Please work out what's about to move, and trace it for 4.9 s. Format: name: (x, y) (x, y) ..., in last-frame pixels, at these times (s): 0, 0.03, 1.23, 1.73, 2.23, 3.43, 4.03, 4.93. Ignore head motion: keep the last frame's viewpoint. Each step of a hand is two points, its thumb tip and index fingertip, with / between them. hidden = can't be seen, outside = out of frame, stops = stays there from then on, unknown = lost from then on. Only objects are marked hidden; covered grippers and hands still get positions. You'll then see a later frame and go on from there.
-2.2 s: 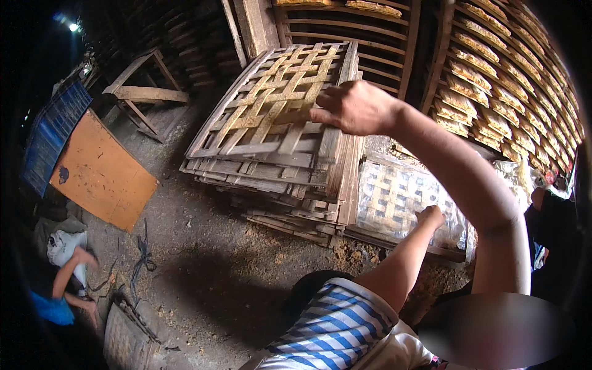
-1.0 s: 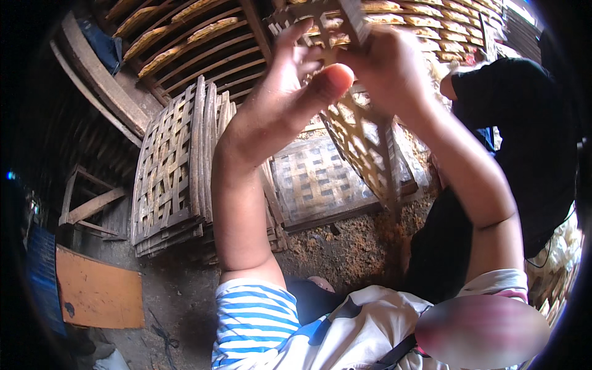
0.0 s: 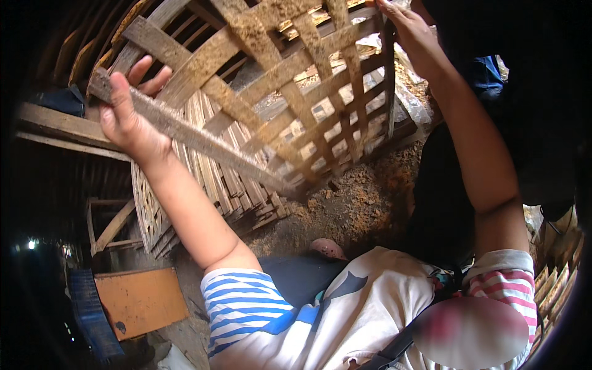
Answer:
woven bamboo tray: (282, 88) (279, 81) (304, 85) (305, 85) (312, 87) (310, 84) (312, 82) (325, 74)
left hand: (115, 79)/(123, 70) (117, 76)/(124, 67) (176, 77)/(195, 83) (164, 84)/(192, 85) (166, 80)/(193, 84) (174, 79)/(195, 87) (182, 80)/(205, 89) (184, 78)/(204, 90)
right hand: (381, 1)/(376, 10) (378, 1)/(375, 10) (285, 137)/(288, 137) (282, 134)/(282, 136) (284, 132)/(283, 135) (288, 135)/(285, 133) (283, 128)/(274, 127) (277, 131)/(276, 137)

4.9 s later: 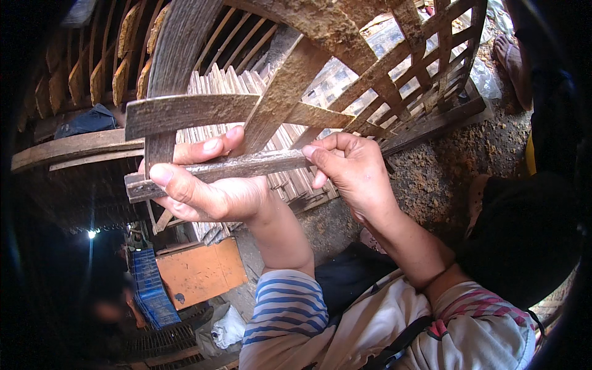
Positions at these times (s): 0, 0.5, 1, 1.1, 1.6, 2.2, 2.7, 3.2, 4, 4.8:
woven bamboo tray: (361, 69) (353, 59) (349, 58) (348, 57) (344, 62) (348, 56) (346, 44) (344, 41) (338, 57) (349, 25)
left hand: (144, 174)/(184, 153) (136, 150)/(154, 132) (145, 150)/(154, 138) (144, 154)/(154, 140) (144, 156)/(170, 147) (129, 174)/(175, 160) (128, 176)/(133, 148) (126, 178)/(143, 138) (140, 151)/(161, 111) (156, 139)/(175, 145)
right hand: (307, 150)/(308, 153) (336, 190)/(343, 185) (312, 149)/(313, 147) (306, 152)/(306, 150) (300, 144)/(287, 125) (273, 175)/(275, 152) (239, 174)/(264, 149) (245, 160)/(265, 151) (318, 144)/(317, 140) (290, 155)/(302, 146)

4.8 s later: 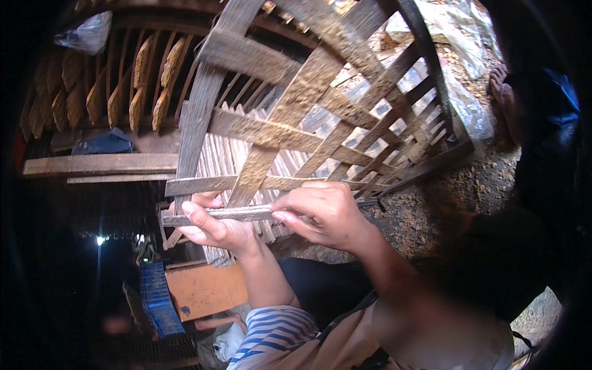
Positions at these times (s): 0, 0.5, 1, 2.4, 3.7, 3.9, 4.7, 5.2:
woven bamboo tray: (328, 106) (295, 129) (295, 171) (290, 173) (318, 139) (318, 140) (313, 140) (312, 139)
left hand: (183, 205)/(196, 206) (147, 222)/(170, 226) (154, 222)/(159, 218) (132, 254)/(149, 248) (178, 205)/(193, 204) (180, 203)/(186, 198) (178, 196)/(182, 192) (180, 199)/(181, 195)
right hand: (278, 219)/(287, 213) (389, 143)/(382, 144) (385, 136)/(394, 115) (421, 133)/(428, 118) (350, 193)/(350, 193) (348, 191)/(347, 191) (358, 205)/(359, 207) (353, 189)/(352, 185)

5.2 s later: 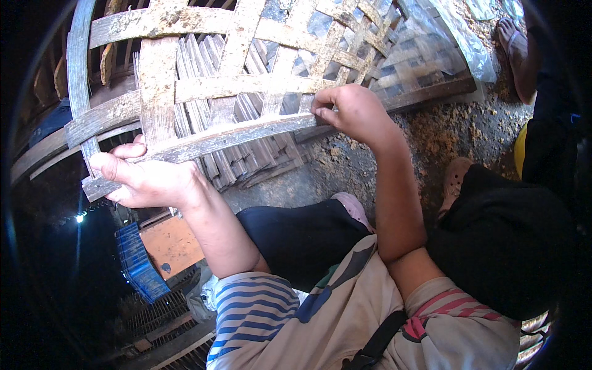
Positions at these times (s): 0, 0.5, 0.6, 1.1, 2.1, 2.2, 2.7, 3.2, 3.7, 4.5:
woven bamboo tray: (264, 46) (264, 45) (265, 46) (263, 44) (262, 44) (263, 44) (269, 45) (264, 41) (252, 28) (259, 24)
left hand: (93, 161)/(99, 154) (91, 159)/(98, 154) (91, 157)/(103, 151) (92, 158)/(100, 151) (91, 160)/(108, 156) (91, 160)/(108, 156) (88, 162)/(105, 155) (90, 167)/(117, 162) (108, 197)/(108, 150) (114, 200)/(106, 155)
right hand: (323, 114)/(322, 109) (294, 117)/(289, 117) (291, 114)/(284, 115) (283, 115)/(295, 125) (276, 112)/(290, 114) (271, 113)/(284, 116) (271, 97)/(262, 107) (246, 130)/(249, 130) (215, 160)/(202, 137) (179, 183)/(160, 155)

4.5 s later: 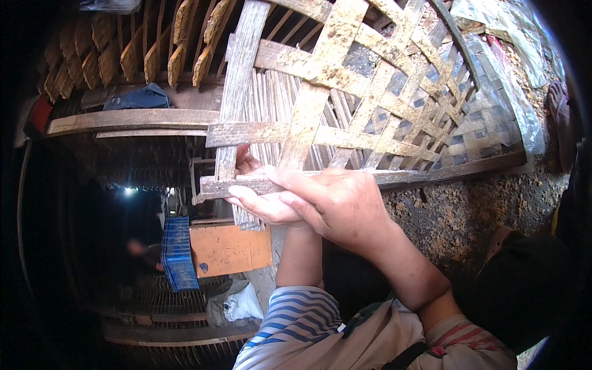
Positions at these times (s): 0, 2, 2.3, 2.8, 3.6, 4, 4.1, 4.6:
woven bamboo tray: (365, 88) (433, 124) (437, 118) (440, 116) (432, 110) stops
translucent plastic sheet: hidden hidden hidden hidden (482, 11) outside outside outside
left hand: (220, 197)/(215, 157) (366, 191)/(366, 195) (374, 182)/(378, 191) (412, 145)/(388, 139) (436, 139)/(413, 128) stops
right hand: (289, 203)/(279, 177) (503, 145)/(501, 137) (495, 149)/(498, 148) (480, 146)/(501, 143) (477, 33)/(481, 25) unknown

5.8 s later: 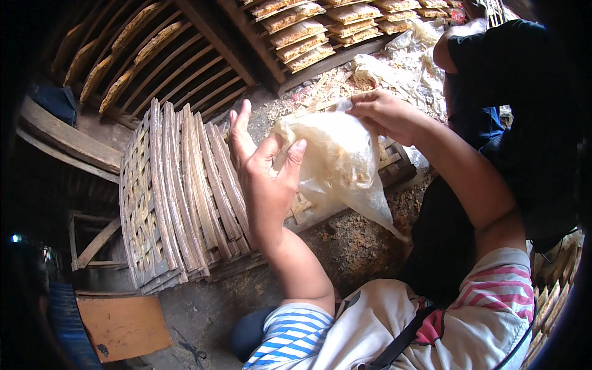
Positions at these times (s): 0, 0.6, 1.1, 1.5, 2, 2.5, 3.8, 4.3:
translucent plastic sheet: (338, 162) (307, 169) (373, 202) (357, 212) (335, 194) (310, 187) (264, 196) (370, 201)
left hand: (300, 142)/(287, 133) (239, 139)/(263, 146) (313, 307)/(271, 194) (297, 157)/(299, 137) (227, 158)/(237, 130) (202, 135)/(230, 136) (123, 145)/(152, 146) (353, 188)/(338, 121)
right hand: (344, 107)/(340, 110) (333, 164)/(311, 132) (366, 108)/(356, 125) (356, 175)/(342, 102) (395, 139)/(378, 117) (429, 119)/(423, 102) (406, 155)/(403, 135) (397, 181)/(376, 156)

